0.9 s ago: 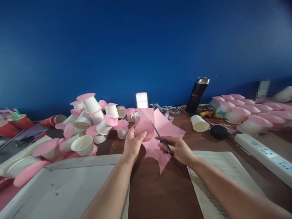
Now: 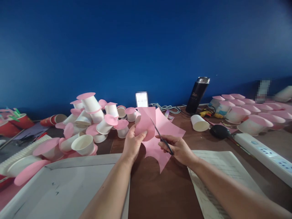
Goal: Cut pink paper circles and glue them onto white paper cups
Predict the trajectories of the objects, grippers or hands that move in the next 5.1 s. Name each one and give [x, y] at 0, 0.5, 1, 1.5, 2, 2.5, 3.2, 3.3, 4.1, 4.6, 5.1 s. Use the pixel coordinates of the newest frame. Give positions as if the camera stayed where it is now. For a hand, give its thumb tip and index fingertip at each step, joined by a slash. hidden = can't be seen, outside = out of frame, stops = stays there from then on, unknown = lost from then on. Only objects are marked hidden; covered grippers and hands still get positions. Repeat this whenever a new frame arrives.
left hand: [147, 130]/[142, 120] [146, 130]/[142, 121] [145, 129]/[140, 119] [146, 130]/[142, 121] [145, 130]/[144, 124] [147, 130]/[146, 124] [147, 130]/[146, 124] [147, 130]/[146, 124] [142, 128]/[141, 123] stops

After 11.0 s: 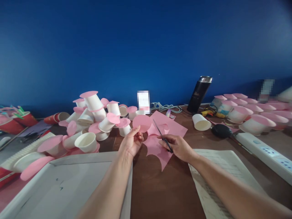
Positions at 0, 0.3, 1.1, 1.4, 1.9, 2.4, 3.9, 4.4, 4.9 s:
pink paper circle: [142, 123] [141, 122] [148, 124] [149, 125] [150, 126] [150, 126] [146, 129] stops
left hand: [140, 127]/[137, 129] [142, 128]/[140, 127] [150, 131]/[148, 129] [152, 133]/[150, 131] [153, 133]/[151, 131] [153, 133]/[151, 131] [149, 129]/[147, 130] [152, 131]/[151, 131] [149, 130]/[148, 130]

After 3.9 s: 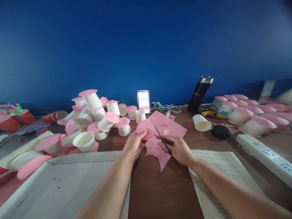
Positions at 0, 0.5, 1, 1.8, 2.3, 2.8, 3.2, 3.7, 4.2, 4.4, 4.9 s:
left hand: [149, 128]/[147, 130] [151, 131]/[151, 131] [149, 130]/[147, 130] [146, 128]/[144, 128] [147, 128]/[146, 129] [148, 129]/[148, 129] [146, 128]/[146, 128] [145, 128]/[144, 128] [144, 127]/[141, 127] [143, 127]/[139, 128] [146, 129]/[142, 129]

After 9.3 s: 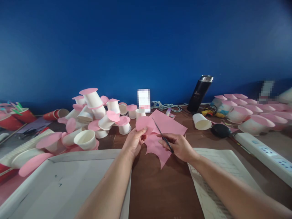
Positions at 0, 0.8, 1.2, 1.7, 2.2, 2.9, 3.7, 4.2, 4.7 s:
black-handled scissors: [163, 136] [164, 135] [163, 137] [162, 136] [164, 136] [164, 136] [164, 136] [168, 131] [159, 144]
pink paper circle: [145, 125] [144, 125] [135, 122] [136, 120] [144, 123] [145, 124] [145, 124] [136, 120] [135, 120]
left hand: [149, 128]/[145, 126] [148, 127]/[144, 127] [138, 123]/[135, 125] [137, 124]/[136, 124] [144, 127]/[143, 127] [146, 128]/[145, 128] [146, 128]/[145, 128] [137, 124]/[136, 123] [135, 123]/[132, 124]
right hand: [158, 141]/[156, 136] [160, 139]/[156, 135] [159, 140]/[156, 137] [159, 142]/[157, 139] [160, 143]/[156, 136] [160, 142]/[157, 137] [160, 141]/[157, 136] [168, 138]/[174, 135] [166, 152]/[163, 148]

